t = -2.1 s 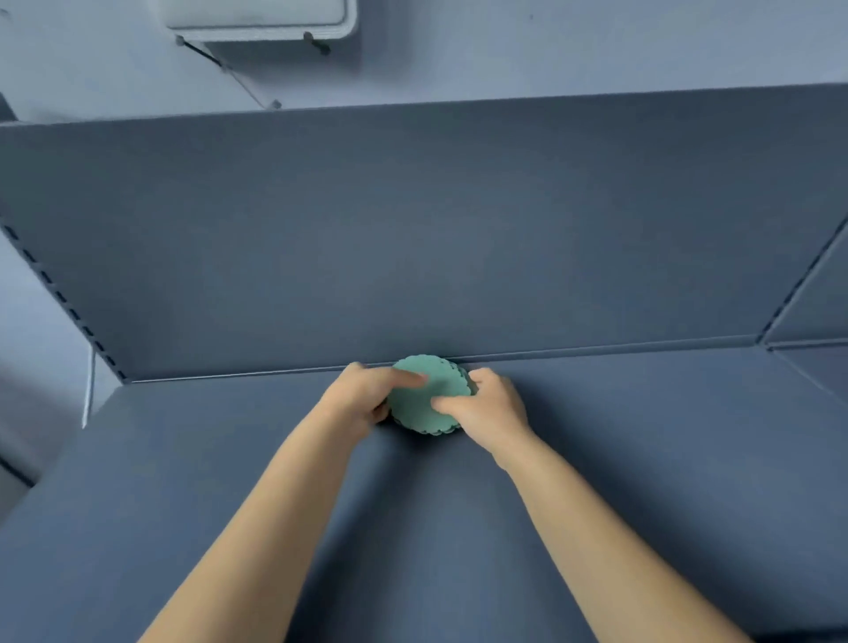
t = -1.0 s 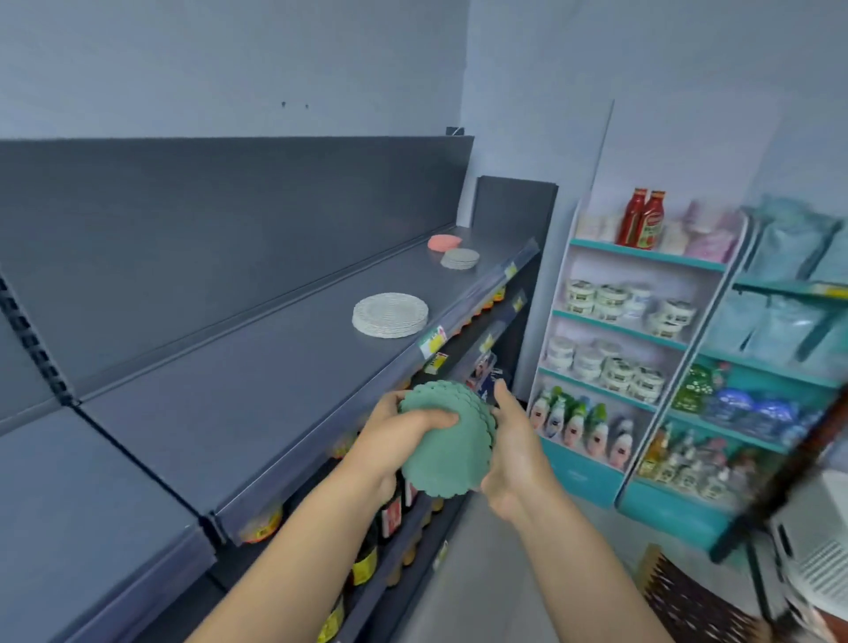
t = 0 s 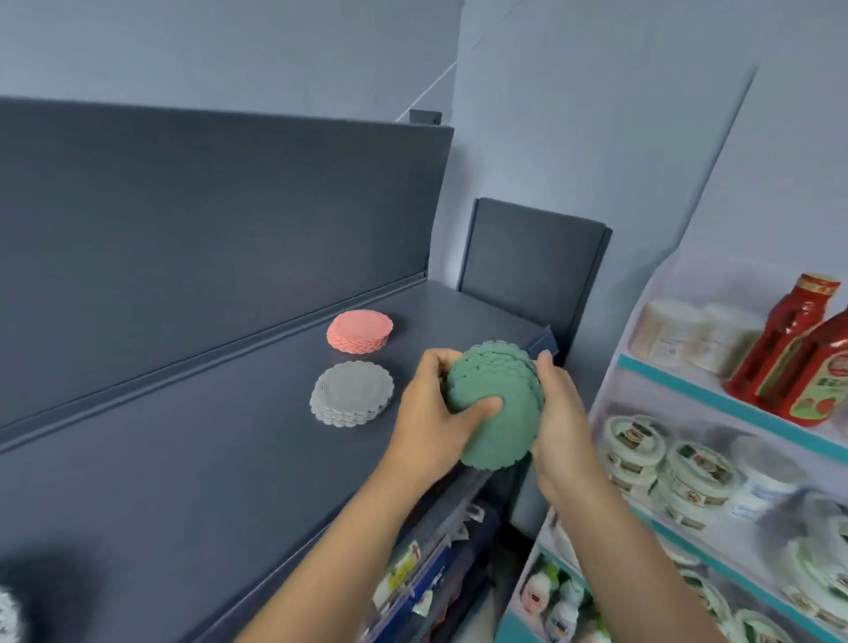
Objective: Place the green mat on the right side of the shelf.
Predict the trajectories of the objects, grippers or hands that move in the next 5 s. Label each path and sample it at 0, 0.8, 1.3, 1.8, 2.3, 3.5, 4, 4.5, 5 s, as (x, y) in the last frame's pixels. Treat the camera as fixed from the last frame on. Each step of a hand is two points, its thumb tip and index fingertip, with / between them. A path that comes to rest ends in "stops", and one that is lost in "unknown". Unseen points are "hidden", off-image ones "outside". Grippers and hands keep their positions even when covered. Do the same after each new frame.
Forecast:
stack of green scalloped mats: (494, 404) (425, 335) (419, 339) (419, 340) (416, 337) (418, 362) (416, 359) (411, 363) (410, 366)
left hand: (499, 402)/(472, 369) (451, 337)/(425, 317) (440, 337)/(417, 315) (450, 335)/(421, 317) (437, 343)/(414, 318) (428, 348)/(403, 332) (446, 377)/(409, 348) (449, 382)/(396, 333) (361, 321)/(342, 332)
right hand: (540, 349)/(510, 363) (440, 298)/(425, 323) (429, 296)/(420, 321) (428, 297)/(416, 327) (432, 291)/(417, 325) (411, 339)/(428, 355) (410, 336)/(431, 347) (412, 331)/(417, 349) (388, 315)/(397, 322)

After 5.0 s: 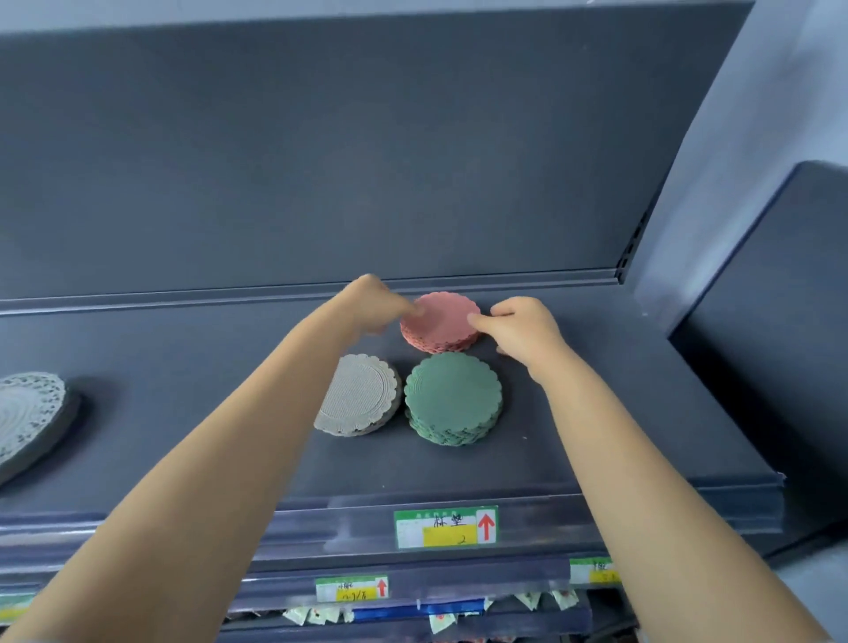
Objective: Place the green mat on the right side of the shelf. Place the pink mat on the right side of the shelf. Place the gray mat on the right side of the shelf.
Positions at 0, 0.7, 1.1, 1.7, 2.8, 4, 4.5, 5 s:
stack of green scalloped mats: (453, 396) (453, 396) (453, 396) (453, 396) (453, 396) (439, 397) (433, 408) (422, 412)
stack of pink scalloped mats: (441, 322) (447, 317) (465, 285) (464, 298) (572, 377) stops
stack of small gray scalloped mats: (356, 395) (356, 395) (356, 395) (356, 395) (356, 395) (339, 393) (321, 409) (255, 408)
left hand: (426, 313)/(401, 317) (441, 329)/(444, 312) (458, 318)/(443, 275) (450, 320)/(443, 294) (564, 381)/(560, 345) (370, 424)/(355, 351) (384, 390)/(359, 360) (317, 403)/(304, 369)
right hand: (468, 318)/(489, 332) (447, 336)/(455, 322) (459, 313)/(478, 270) (483, 306)/(473, 273) (583, 372)/(595, 368) (357, 455)/(383, 345) (350, 475)/(391, 364) (282, 468)/(328, 318)

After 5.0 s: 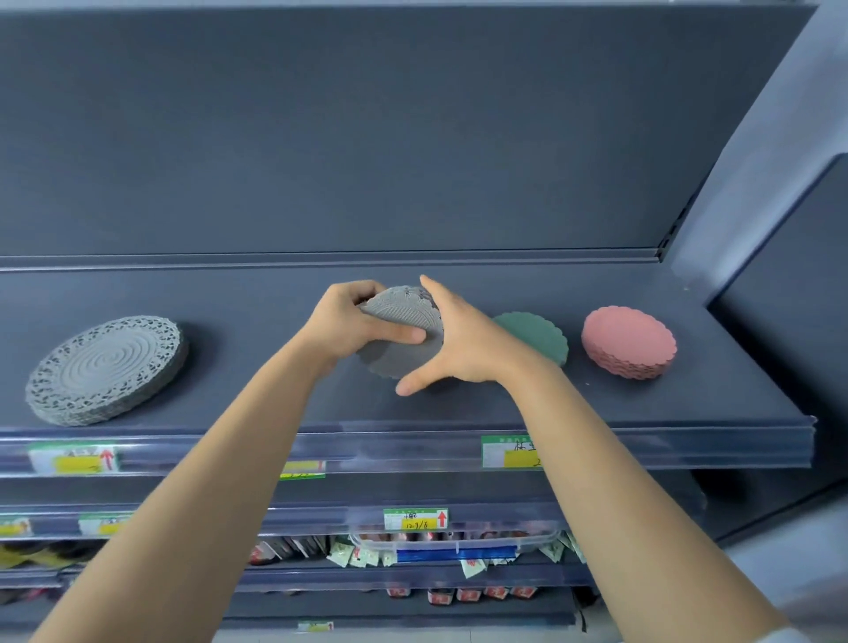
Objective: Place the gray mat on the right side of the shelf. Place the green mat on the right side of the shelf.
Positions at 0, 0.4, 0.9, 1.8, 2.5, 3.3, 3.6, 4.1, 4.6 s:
stack of small gray scalloped mats: (400, 331) (395, 337) (387, 353) (384, 357) (379, 353) stops
left hand: (425, 341)/(402, 316) (373, 271)/(373, 328) (365, 291)/(362, 332) (407, 398)/(406, 327) (439, 382)/(437, 294) (508, 351)/(511, 333) (520, 343)/(515, 306) (551, 340)/(528, 303) (554, 343)/(515, 319)
right hand: (398, 392)/(423, 273) (378, 360)/(405, 297) (371, 352)/(399, 325) (436, 363)/(440, 309) (455, 354)/(469, 300) (513, 351)/(527, 315) (527, 331)/(519, 304) (531, 325)/(532, 322) (559, 295)/(529, 307)

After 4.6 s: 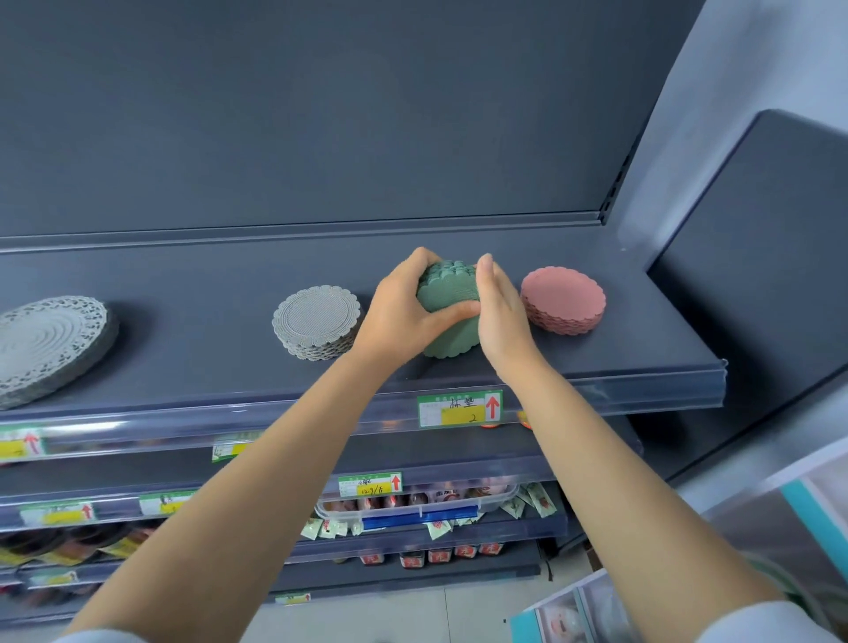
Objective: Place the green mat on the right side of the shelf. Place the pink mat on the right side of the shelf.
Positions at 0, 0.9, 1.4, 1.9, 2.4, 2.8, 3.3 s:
stack of pink scalloped mats: (563, 300) (563, 300) (563, 300) (566, 307) (587, 284) (582, 295) (573, 318)
left hand: (482, 301)/(445, 280) (462, 364)/(449, 277) (475, 359)/(464, 258) (583, 282)/(579, 278) (581, 294)/(587, 252) (607, 293)/(578, 266) (604, 345)/(573, 266)
right hand: (485, 254)/(461, 268) (468, 281)/(464, 303) (497, 262)/(491, 254) (600, 290)/(597, 296) (640, 241)/(599, 259) (636, 241)/(594, 276) (576, 273)/(579, 294)

